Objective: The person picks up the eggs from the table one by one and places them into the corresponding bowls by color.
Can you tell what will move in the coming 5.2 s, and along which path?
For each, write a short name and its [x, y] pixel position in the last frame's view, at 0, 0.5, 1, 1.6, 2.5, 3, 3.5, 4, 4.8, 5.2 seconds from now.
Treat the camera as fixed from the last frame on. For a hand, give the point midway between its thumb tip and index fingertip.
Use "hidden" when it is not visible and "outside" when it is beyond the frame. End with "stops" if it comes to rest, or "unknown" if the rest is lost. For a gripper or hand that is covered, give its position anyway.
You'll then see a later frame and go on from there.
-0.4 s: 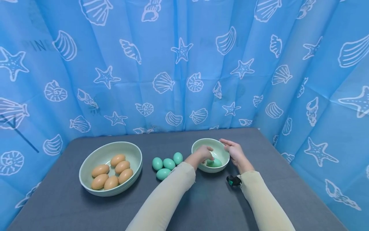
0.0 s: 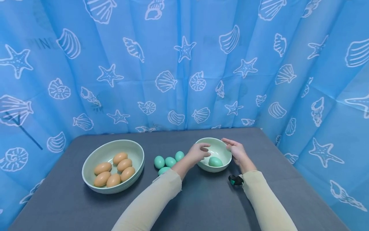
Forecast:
green egg: hidden [177, 179] [177, 179] [178, 178] [180, 174] [183, 164] [188, 157] [196, 152] [207, 149] [208, 147]
left hand: [215, 150] [200, 154] [190, 167] [185, 177] [188, 177] [191, 164] [195, 156] [203, 151] [214, 148] [214, 146]

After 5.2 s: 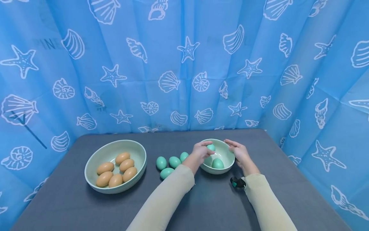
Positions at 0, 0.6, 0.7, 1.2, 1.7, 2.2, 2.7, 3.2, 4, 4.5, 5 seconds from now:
green egg: [210, 148] [213, 152] [213, 152] [214, 155] [218, 156] stops
left hand: [217, 147] [219, 150] [220, 150] [221, 153] [217, 150] [208, 149] [195, 147] [187, 151] [191, 158] [193, 157] [192, 155]

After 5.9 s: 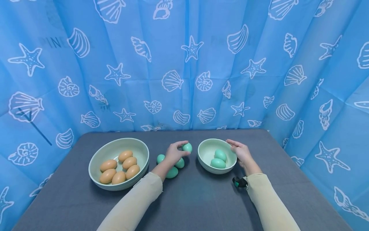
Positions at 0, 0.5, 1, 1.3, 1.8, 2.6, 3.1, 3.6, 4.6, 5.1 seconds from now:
green egg: [187, 148] [192, 146] [202, 147] [208, 148] [221, 156] [227, 161] [226, 162] [223, 161] stops
left hand: [193, 147] [198, 144] [207, 145] [214, 148] [228, 156] [235, 162] [233, 162] [230, 160] [192, 156] [179, 160]

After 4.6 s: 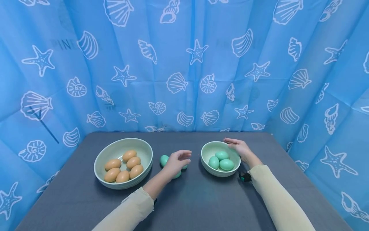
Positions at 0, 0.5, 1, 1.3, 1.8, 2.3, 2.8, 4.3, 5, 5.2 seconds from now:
green egg: [176, 174] [176, 174] [176, 174] [173, 172] [174, 171] [175, 170] [178, 169] [198, 156] [213, 153] [216, 155]
left hand: [195, 157] [182, 161] [179, 167] [179, 169] [179, 171] [180, 171] [182, 169] [202, 155] [218, 153] [221, 154]
right hand: [231, 142] [241, 151] [240, 150] [237, 147] stops

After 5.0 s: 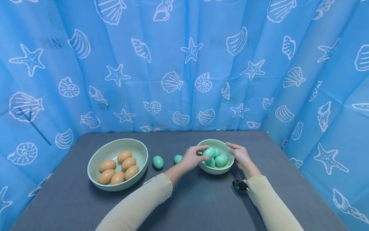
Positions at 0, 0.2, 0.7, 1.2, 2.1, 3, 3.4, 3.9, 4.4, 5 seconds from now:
green egg: [209, 153] [212, 154] [217, 159] [218, 165] [214, 166] stops
left hand: [213, 152] [216, 153] [222, 158] [223, 163] [220, 160] [188, 153] [187, 160] [189, 161] [188, 159] [186, 158]

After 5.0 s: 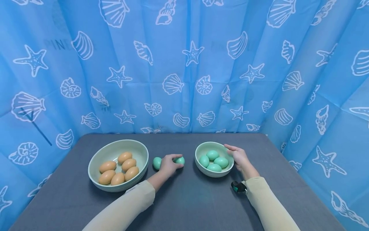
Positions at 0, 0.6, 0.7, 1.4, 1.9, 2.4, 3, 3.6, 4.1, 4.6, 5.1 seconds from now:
green egg: [179, 161] [185, 157] [186, 155] [196, 153] [204, 153] [210, 156] [212, 159] stops
left hand: [186, 160] [192, 156] [193, 154] [203, 153] [211, 154] [217, 155] [219, 158] [215, 157] [197, 155] [179, 158] [171, 159]

